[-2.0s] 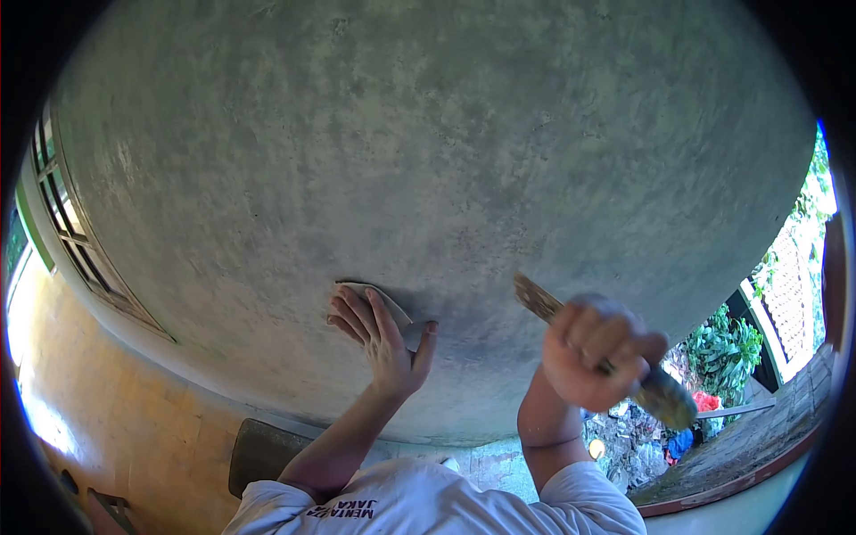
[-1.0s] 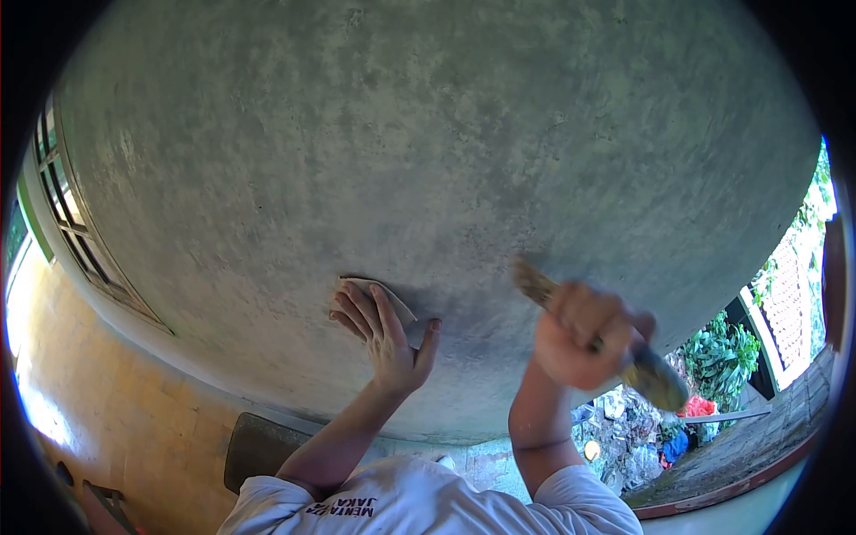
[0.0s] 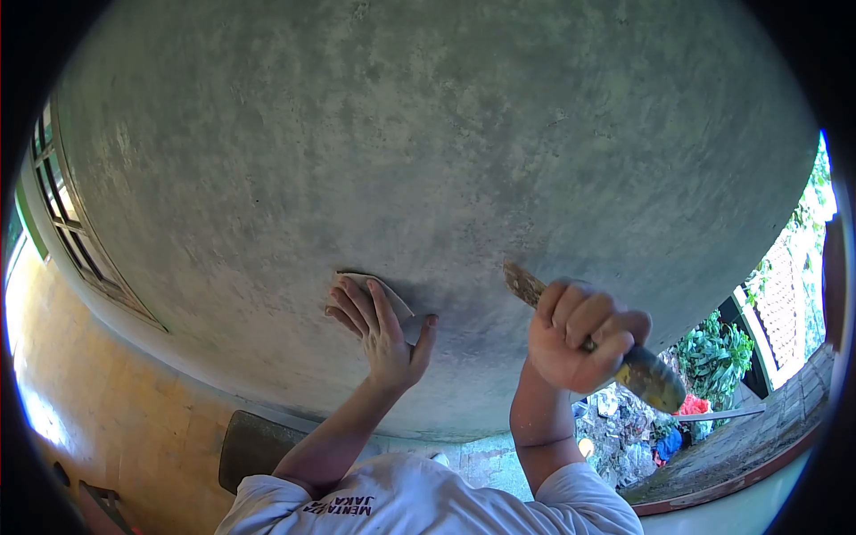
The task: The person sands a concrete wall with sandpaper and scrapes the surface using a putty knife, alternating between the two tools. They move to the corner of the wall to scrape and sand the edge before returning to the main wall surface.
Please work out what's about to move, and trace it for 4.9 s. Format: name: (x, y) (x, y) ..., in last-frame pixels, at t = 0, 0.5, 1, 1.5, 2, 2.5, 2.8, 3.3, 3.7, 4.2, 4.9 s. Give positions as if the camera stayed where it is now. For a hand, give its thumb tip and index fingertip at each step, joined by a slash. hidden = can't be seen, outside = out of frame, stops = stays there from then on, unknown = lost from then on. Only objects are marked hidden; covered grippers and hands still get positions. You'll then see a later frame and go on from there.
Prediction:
putty knife with green-yellow handle: (594, 337) (591, 333) (608, 348) (591, 332) (578, 324) (593, 357) (596, 358) (574, 337) (597, 357) (584, 347) (587, 350)
right hand: (635, 348)/(603, 343) (631, 347)/(603, 340) (657, 364)/(621, 353) (631, 351)/(597, 336) (627, 339)/(590, 330) (635, 384)/(599, 361) (642, 383)/(599, 359) (617, 354)/(581, 338) (631, 366)/(596, 350) (626, 371)/(586, 352) (617, 363)/(577, 346)

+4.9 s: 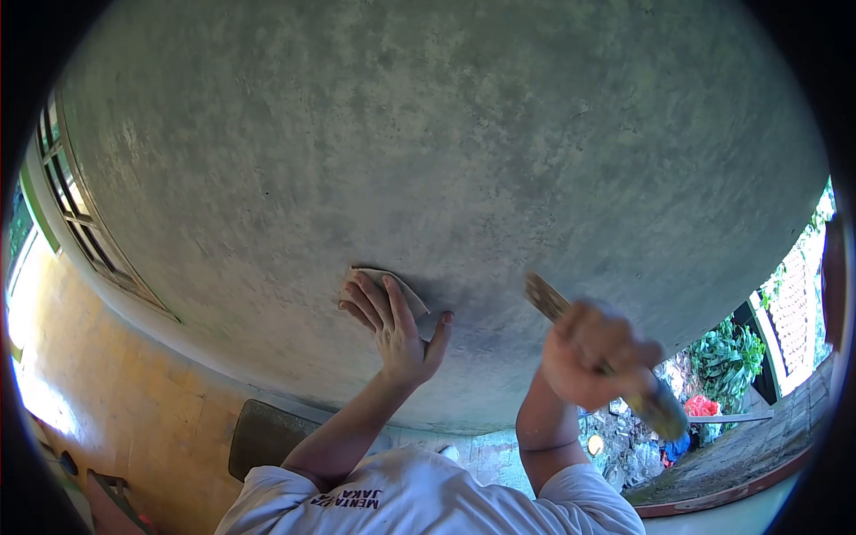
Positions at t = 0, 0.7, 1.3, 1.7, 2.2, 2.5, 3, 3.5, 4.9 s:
sheet of sandpaper: hidden hidden (392, 291) (392, 292) (392, 292) (392, 292) (393, 292) (393, 291) (450, 306)
putty knife with green-yellow handle: (606, 356) (589, 338) (597, 346) (605, 362) (599, 371) (600, 373) (589, 349) (580, 345) (537, 469)
right hand: (637, 372)/(595, 350) (630, 361)/(594, 343) (635, 359)/(591, 357) (633, 372)/(600, 360) (628, 391)/(593, 367) (642, 404)/(597, 380) (628, 379)/(588, 353) (610, 369)/(577, 351) (547, 488)/(553, 480)

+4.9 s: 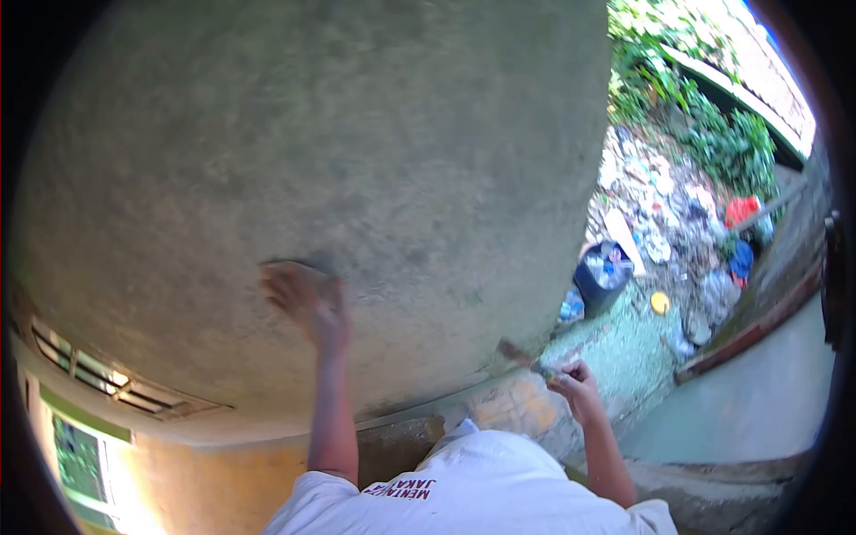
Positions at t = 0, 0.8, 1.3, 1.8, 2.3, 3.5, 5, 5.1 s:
sheet of sandpaper: (297, 276) (411, 287) (304, 302) (292, 298) stops
putty knife with green-yellow handle: (538, 366) (586, 406) (531, 363) (502, 306) (510, 316) (503, 316) (502, 320) (505, 335)
left hand: (338, 278)/(281, 263) (442, 293)/(406, 268) (334, 294)/(288, 290) (320, 293)/(278, 288) stops
right hand: (559, 381)/(564, 370) (583, 402)/(577, 408) (526, 353)/(523, 365) (495, 297)/(498, 323) (504, 305)/(505, 333) (494, 307)/(499, 335) (494, 310)/(498, 339) (496, 314)/(501, 343)

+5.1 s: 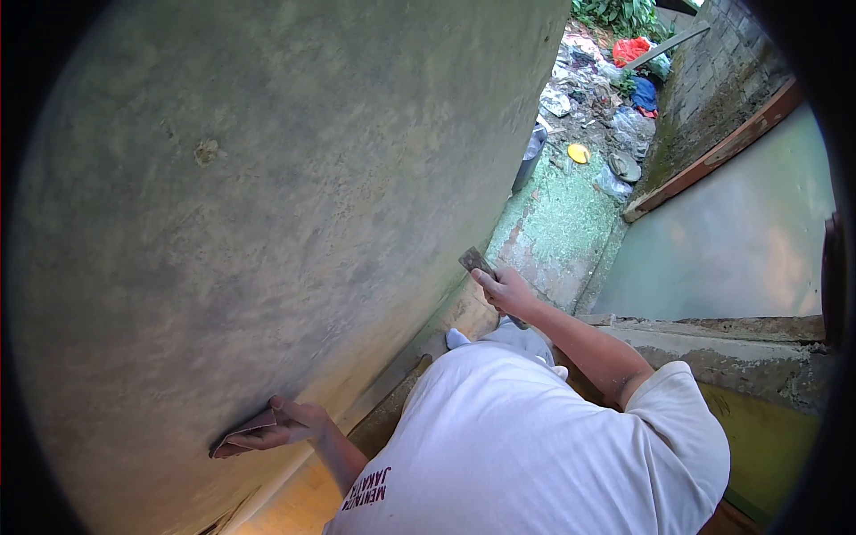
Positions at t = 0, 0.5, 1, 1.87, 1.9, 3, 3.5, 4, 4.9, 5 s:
sheet of sandpaper: (245, 431) (244, 431) (245, 431) (247, 431) (246, 431) (247, 434) (261, 446) (306, 406) (494, 206) (493, 206)
putty knife with green-yellow handle: (491, 284) (479, 258) (470, 261) (474, 271) (477, 272) (483, 273) (513, 255) (555, 202) (681, 38) (686, 33)
left hand: (271, 396)/(222, 435) (268, 397)/(222, 437) (272, 396)/(222, 437) (272, 395)/(223, 435) (273, 394)/(223, 435) (271, 399)/(225, 439) (269, 434)/(233, 441) (362, 422)/(318, 430) (458, 207)/(471, 200) (455, 206)/(472, 201)
right hand: (470, 265)/(489, 294) (463, 249)/(483, 278) (458, 254)/(477, 281) (461, 262)/(478, 289) (463, 263)/(480, 290) (463, 260)/(481, 286) (512, 275)/(512, 280) (585, 209)/(569, 195) (715, 58)/(670, 14) (722, 57)/(676, 10)

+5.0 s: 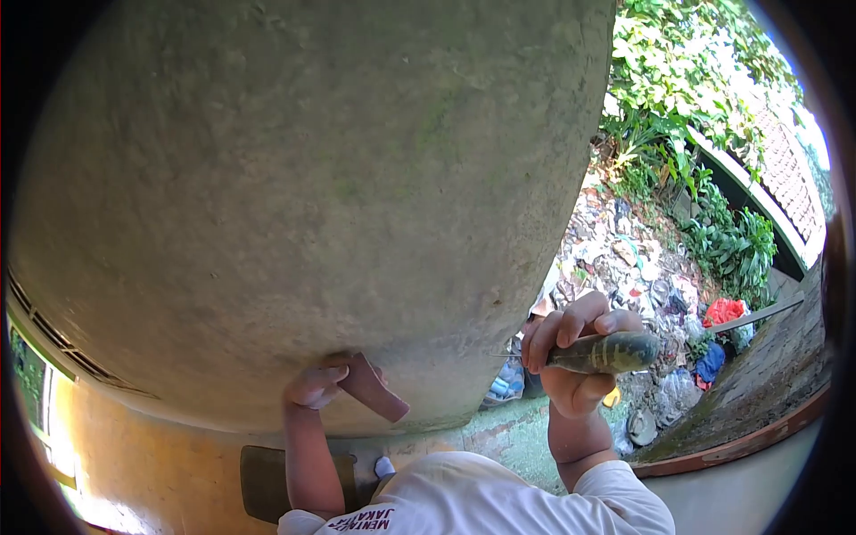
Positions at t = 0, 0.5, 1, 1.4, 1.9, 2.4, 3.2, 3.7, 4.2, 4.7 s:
sheet of sandpaper: (372, 388) (360, 395) (359, 394) (363, 396) (295, 371) (229, 361) (260, 230) (325, 351) (372, 349) (320, 357)
putty knife with green-yellow handle: (575, 354) (551, 333) (565, 312) (614, 316) (626, 340) (629, 384) (587, 379) (556, 358) (448, 403) (347, 385)
left hand: (341, 369)/(369, 376) (330, 375)/(362, 386) (327, 378)/(357, 383) (331, 377)/(361, 380) (247, 368)/(273, 341) (231, 404)/(215, 377) (378, 306)/(283, 240) (369, 367)/(315, 347) (419, 374)/(377, 346) (364, 372)/(325, 354)
right hand: (610, 395)/(599, 321) (589, 374)/(579, 305) (606, 374)/(597, 297) (680, 401)/(672, 310) (686, 425)/(679, 325) (680, 451)/(685, 359) (679, 436)/(671, 356) (628, 386)/(605, 323) (514, 492)/(485, 406) (388, 496)/(377, 414)

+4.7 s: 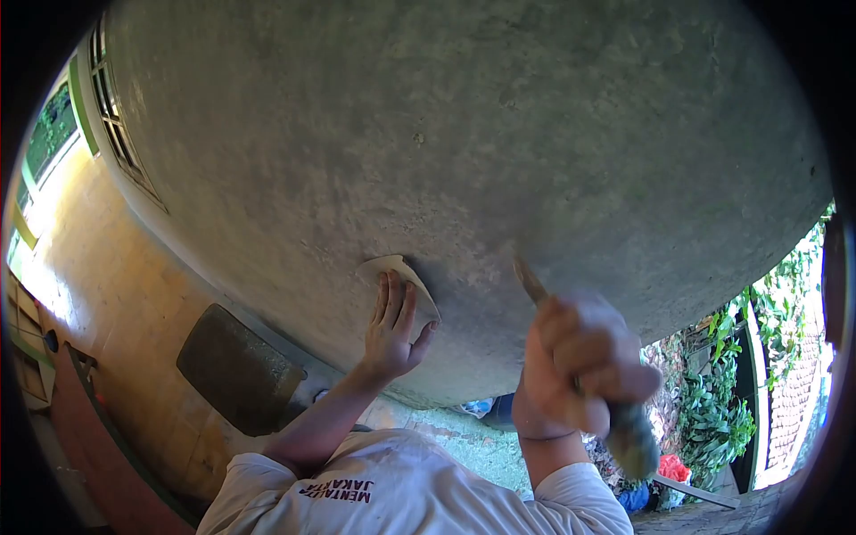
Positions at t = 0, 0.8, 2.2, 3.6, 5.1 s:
sheet of sandpaper: (401, 284) (404, 291) hidden hidden (554, 87)
putty knife with green-yellow handle: (586, 358) (629, 420) hidden hidden (726, 465)
right hand: (582, 478)/(593, 396) (581, 455)/(608, 419) unknown

